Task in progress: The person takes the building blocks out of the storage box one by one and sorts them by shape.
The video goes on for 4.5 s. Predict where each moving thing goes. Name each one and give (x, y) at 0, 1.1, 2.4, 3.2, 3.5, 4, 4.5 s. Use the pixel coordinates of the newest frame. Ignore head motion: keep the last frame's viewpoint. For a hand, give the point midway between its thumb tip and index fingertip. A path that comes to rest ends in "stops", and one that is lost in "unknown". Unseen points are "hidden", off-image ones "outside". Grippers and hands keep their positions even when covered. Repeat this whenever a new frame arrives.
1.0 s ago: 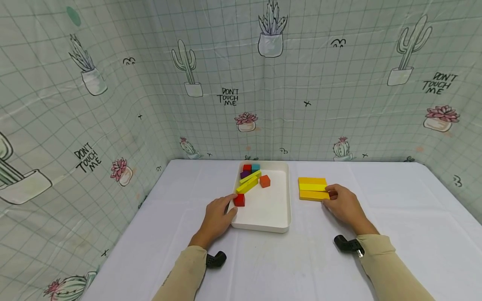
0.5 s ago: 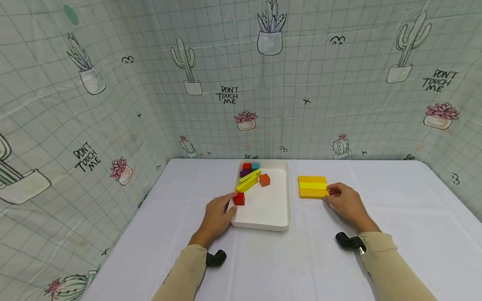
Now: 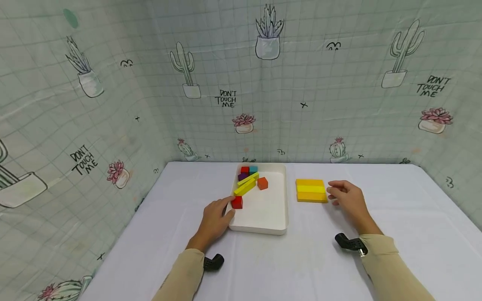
bright yellow long block: (245, 188) (245, 188) (245, 188) (245, 194) (245, 198) stops
right hand: (328, 184) (279, 176) (255, 179) (254, 185) (253, 192) (253, 199) (254, 198)

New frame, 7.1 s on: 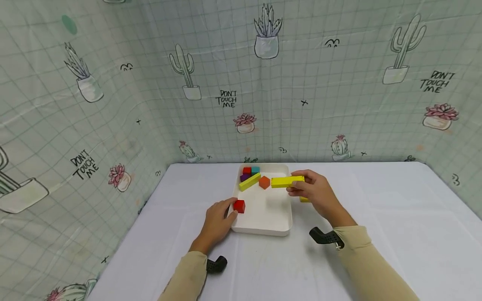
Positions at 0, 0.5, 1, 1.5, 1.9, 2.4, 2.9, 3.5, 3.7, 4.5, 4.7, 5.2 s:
bright yellow long block: (287, 181) (303, 182) (320, 189) (325, 190) (326, 199) (320, 203) (319, 201) (318, 200) (316, 200) (313, 197) stops
right hand: (292, 177) (308, 178) (323, 184) (328, 187) (329, 192) (324, 197) (324, 198) (326, 199) (326, 199) (324, 199) (324, 200) (330, 188)

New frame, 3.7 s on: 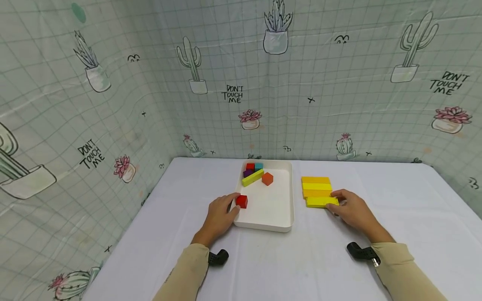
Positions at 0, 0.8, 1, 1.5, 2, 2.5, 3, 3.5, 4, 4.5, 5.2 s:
right hand: (329, 200) (328, 200) (328, 200) (334, 189) (311, 172) (285, 170) (273, 168) (260, 171) stops

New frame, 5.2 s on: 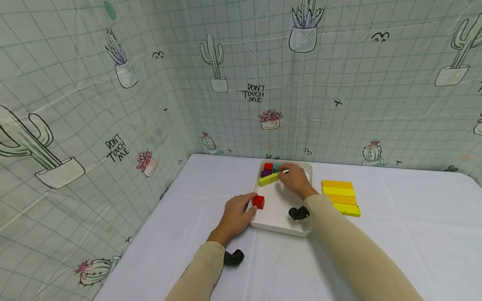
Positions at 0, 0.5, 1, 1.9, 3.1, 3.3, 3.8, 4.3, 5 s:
lemon yellow long block: (270, 179) (271, 184) (270, 186) (272, 186) (278, 178) (281, 177) (289, 175) (292, 177) (299, 187)
right hand: (280, 172) (280, 179) (277, 185) (278, 190) (282, 178) (286, 175) (294, 173) (298, 175) (305, 183)

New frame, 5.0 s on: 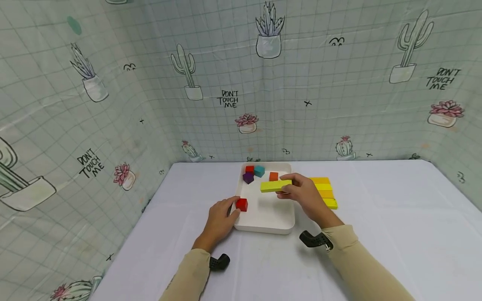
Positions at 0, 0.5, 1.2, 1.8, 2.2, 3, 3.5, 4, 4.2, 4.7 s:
lemon yellow long block: (276, 186) (297, 186) (318, 186) (324, 195) (325, 204) (321, 208) stops
right hand: (283, 182) (301, 182) (322, 182) (331, 192) (328, 202) (330, 207) (332, 209) (333, 208) (332, 208) (333, 203)

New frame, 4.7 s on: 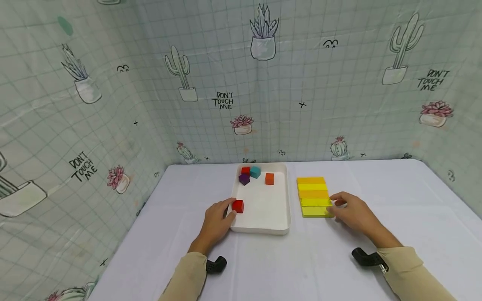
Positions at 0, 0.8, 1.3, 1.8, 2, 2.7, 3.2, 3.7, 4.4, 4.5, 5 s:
red cube: (238, 206) (238, 206) (238, 206) (238, 206) (238, 206) (237, 205) (239, 204) (240, 206) (246, 194) (249, 191) (259, 187)
right hand: (328, 203) (301, 186) (276, 184) (256, 190) (251, 192) (240, 202) (242, 203) (242, 205) (248, 193) (250, 190) (260, 185)

